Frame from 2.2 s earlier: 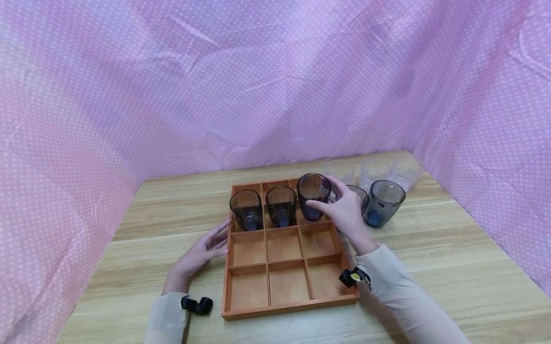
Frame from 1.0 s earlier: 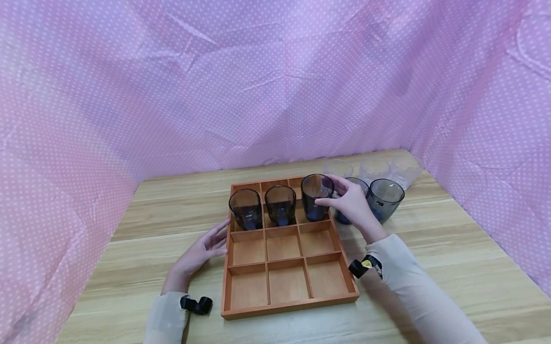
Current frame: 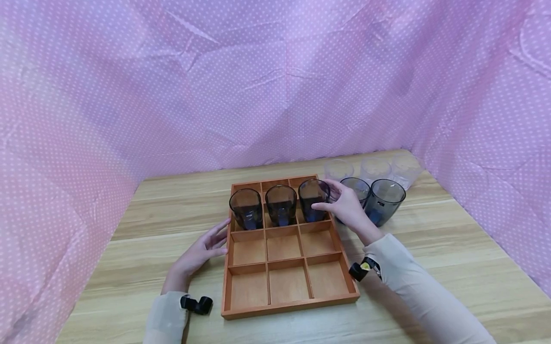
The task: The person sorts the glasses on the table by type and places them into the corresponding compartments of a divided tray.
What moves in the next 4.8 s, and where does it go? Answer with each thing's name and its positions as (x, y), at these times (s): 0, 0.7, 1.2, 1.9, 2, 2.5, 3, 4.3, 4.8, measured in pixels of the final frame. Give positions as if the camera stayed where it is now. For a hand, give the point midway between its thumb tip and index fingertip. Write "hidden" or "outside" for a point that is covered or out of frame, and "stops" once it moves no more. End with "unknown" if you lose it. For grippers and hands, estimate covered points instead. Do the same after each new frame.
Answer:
right hand: (315, 192) (315, 194) (316, 194) (324, 199) (326, 200) (333, 206) (345, 209) (394, 190) (396, 191)

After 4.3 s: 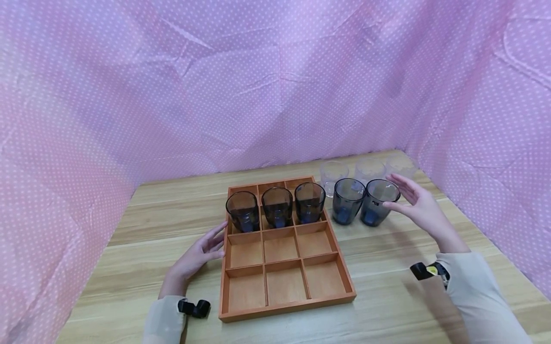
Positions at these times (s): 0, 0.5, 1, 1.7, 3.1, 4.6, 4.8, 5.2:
smoky gray glass: (380, 202) (380, 202) (379, 202) (382, 207) (345, 220) (248, 231) (243, 234) (243, 236)
right hand: (387, 189) (390, 190) (386, 192) (388, 197) (347, 210) (247, 219) (240, 223) (240, 226)

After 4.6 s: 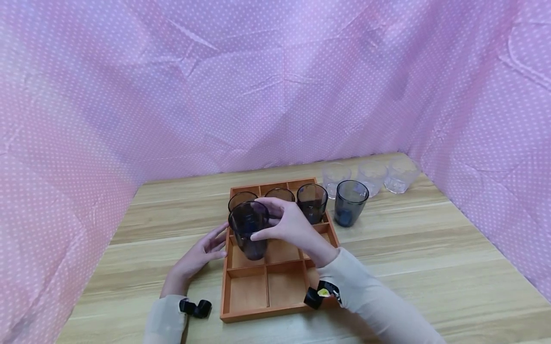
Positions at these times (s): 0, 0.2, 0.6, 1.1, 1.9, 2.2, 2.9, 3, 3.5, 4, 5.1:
smoky gray glass: (250, 229) (245, 232) (245, 235) (246, 238) (245, 241) stops
right hand: (249, 218) (242, 221) (242, 225) (243, 227) (243, 234) (242, 236) (241, 236) (241, 236) (250, 236) (265, 238) (313, 215)

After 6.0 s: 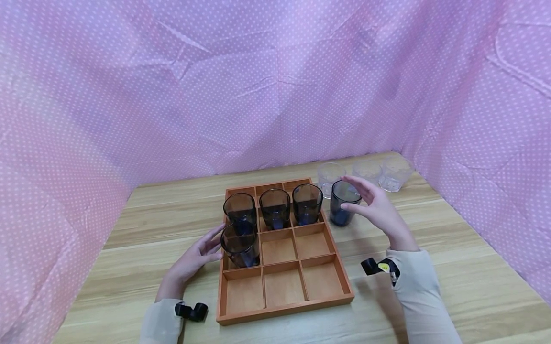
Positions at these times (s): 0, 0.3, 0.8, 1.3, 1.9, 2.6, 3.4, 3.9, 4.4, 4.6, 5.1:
smoky gray glass: (344, 203) (344, 203) (344, 203) (346, 201) (346, 203) (348, 207) (355, 212) (343, 216) (315, 223) (307, 225) (290, 227)
right hand: (341, 191) (346, 191) (350, 191) (352, 191) (351, 193) (352, 195) (360, 199) (348, 204) (319, 210) (309, 212) (293, 216)

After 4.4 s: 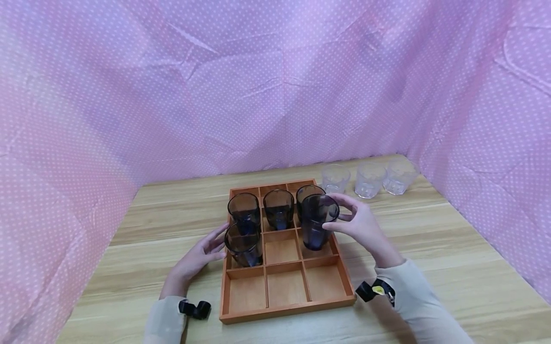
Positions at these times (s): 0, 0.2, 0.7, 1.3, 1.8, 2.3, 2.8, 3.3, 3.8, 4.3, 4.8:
smoky gray glass: (319, 222) (311, 223) (295, 225) (286, 231) (284, 235) (283, 239) stops
right hand: (323, 210) (313, 212) (297, 215) (288, 221) (285, 227) (283, 233) (284, 234) (296, 229) (312, 222) (323, 198) (333, 176)

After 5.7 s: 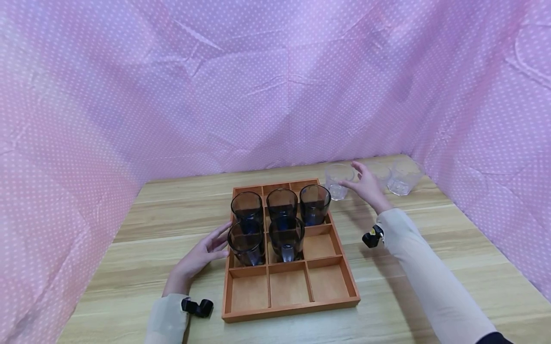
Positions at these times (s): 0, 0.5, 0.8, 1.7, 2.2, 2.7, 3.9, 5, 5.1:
clear faceted glass: (338, 182) (339, 182) (339, 182) (343, 187) (344, 191) (345, 193) (332, 250) (283, 275) (279, 274)
right hand: (345, 172) (345, 174) (344, 175) (347, 179) (352, 183) (355, 188) (333, 244) (284, 268) (279, 268)

